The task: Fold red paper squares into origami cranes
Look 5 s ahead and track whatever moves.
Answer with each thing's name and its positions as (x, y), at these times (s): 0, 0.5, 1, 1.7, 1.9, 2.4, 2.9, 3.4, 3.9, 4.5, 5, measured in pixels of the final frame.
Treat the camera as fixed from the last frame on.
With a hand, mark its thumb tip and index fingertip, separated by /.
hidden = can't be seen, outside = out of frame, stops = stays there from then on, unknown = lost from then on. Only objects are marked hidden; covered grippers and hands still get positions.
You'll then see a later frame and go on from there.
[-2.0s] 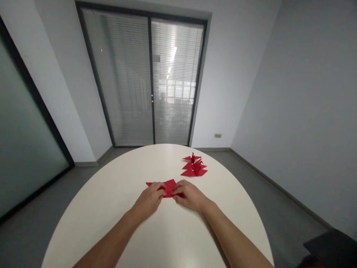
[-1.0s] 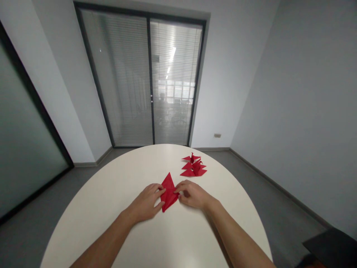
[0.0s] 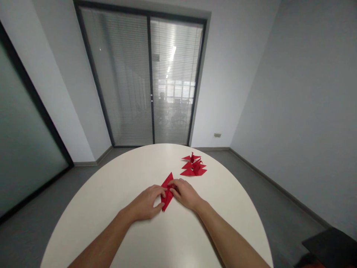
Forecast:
left hand: (162, 204)/(166, 200) (160, 204)/(168, 198) (161, 205)/(168, 197) (164, 199)/(169, 184) (163, 196)/(168, 184) (159, 196)/(167, 192) (158, 193)/(162, 192) (159, 189)/(158, 191) (160, 190)/(160, 184) (161, 189)/(162, 188) (164, 189)/(166, 186)
right hand: (172, 190)/(169, 188) (170, 197)/(170, 192) (167, 204)/(167, 188) (173, 194)/(169, 188) (176, 196)/(169, 192) (177, 195)/(173, 193) (178, 193)/(175, 189) (175, 186)/(176, 187) (173, 187)/(174, 188) (175, 185)/(175, 185) (168, 195)/(172, 178)

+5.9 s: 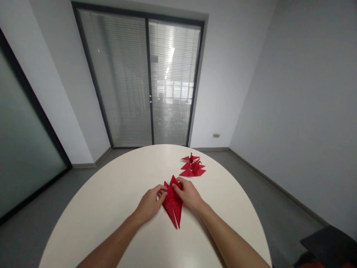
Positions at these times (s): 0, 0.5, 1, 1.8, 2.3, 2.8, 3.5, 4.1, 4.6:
partly folded red origami paper: (173, 201) (174, 203) (175, 203) (176, 203) (173, 199) (174, 203) (170, 197) stops
left hand: (166, 193)/(168, 192) (167, 194)/(169, 194) (167, 193)/(169, 193) (167, 194)/(169, 198) (166, 191)/(167, 195) (165, 197)/(167, 194) (161, 190)/(160, 183) (161, 185)/(160, 184) (161, 187)/(161, 185)
right hand: (174, 184)/(174, 187) (177, 181)/(172, 182) (177, 182)/(173, 182) (177, 183)/(172, 182) (176, 182)/(175, 175) (173, 184)/(173, 180) (174, 193)/(171, 185) (167, 196)/(169, 186) (167, 198)/(168, 186)

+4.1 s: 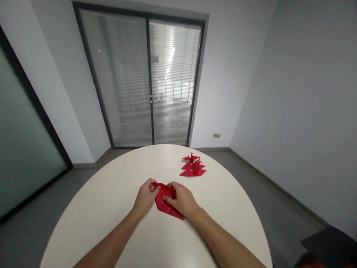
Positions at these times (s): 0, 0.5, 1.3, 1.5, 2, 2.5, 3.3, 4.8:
partly folded red origami paper: (166, 199) (165, 198) (162, 197) (161, 197) (166, 194) (165, 191) stops
left hand: (160, 186)/(158, 186) (159, 189)/(159, 187) (156, 182)/(154, 182) (153, 181)/(152, 181) (164, 198)/(168, 187) (162, 198)/(163, 185) (163, 196)/(167, 192) (158, 195)/(162, 196)
right hand: (165, 198)/(167, 188) (166, 200)/(167, 188) (163, 204)/(163, 189) (164, 202)/(162, 189) (168, 196)/(165, 194) (165, 210)/(166, 192) (169, 203)/(166, 188) (173, 190)/(173, 191)

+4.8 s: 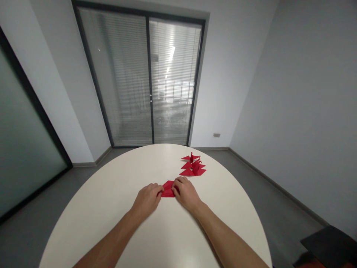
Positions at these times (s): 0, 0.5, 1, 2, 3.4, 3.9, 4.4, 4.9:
left hand: (159, 193)/(163, 194) (162, 197)/(161, 203) (159, 198)/(170, 192) (164, 196)/(169, 185) (160, 193)/(169, 185) (164, 196)/(167, 183) (168, 196)/(166, 184) (162, 195)/(166, 186)
right hand: (174, 188)/(174, 189) (171, 191)/(172, 191) (171, 195)/(167, 187) (168, 193)/(165, 182) (176, 184)/(174, 186) (167, 196)/(165, 182) (179, 188)/(175, 182) (180, 187)/(177, 187)

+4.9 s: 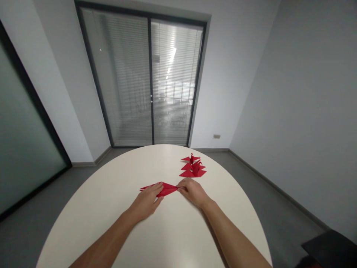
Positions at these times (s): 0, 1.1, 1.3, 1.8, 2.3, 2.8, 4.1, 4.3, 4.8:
partly folded red origami paper: (164, 189) (162, 189) (162, 189) (164, 195) (164, 196) (164, 198) (165, 193) stops
left hand: (162, 197)/(166, 187) (160, 194)/(165, 184) (160, 192)/(164, 184) (163, 190)/(163, 193) (162, 188)/(160, 194) (160, 189)/(159, 194) (168, 201)/(168, 187) (167, 201)/(168, 187) (164, 201)/(161, 185)
right hand: (180, 188)/(177, 189) (178, 183)/(175, 183) (176, 186)/(174, 182) (175, 187)/(174, 189) (176, 190)/(175, 191) (174, 189)/(174, 192) (173, 188)/(169, 186) (170, 194)/(166, 192) (172, 195)/(168, 195)

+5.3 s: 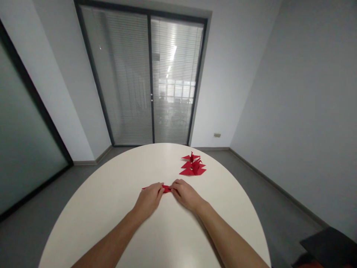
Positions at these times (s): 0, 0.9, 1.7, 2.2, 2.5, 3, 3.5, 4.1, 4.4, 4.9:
left hand: (163, 188)/(165, 189) (163, 187)/(167, 187) (165, 198)/(165, 185) (159, 194)/(156, 181) (165, 197)/(168, 185) (161, 191)/(167, 187) (161, 189)/(164, 188) (162, 188)/(165, 188) stops
right hand: (173, 189)/(170, 192) (167, 198)/(165, 185) (173, 196)/(174, 181) (171, 197)/(170, 183) (171, 197)/(169, 184) (170, 190)/(167, 191) (172, 188)/(169, 193) (172, 187)/(168, 186) stops

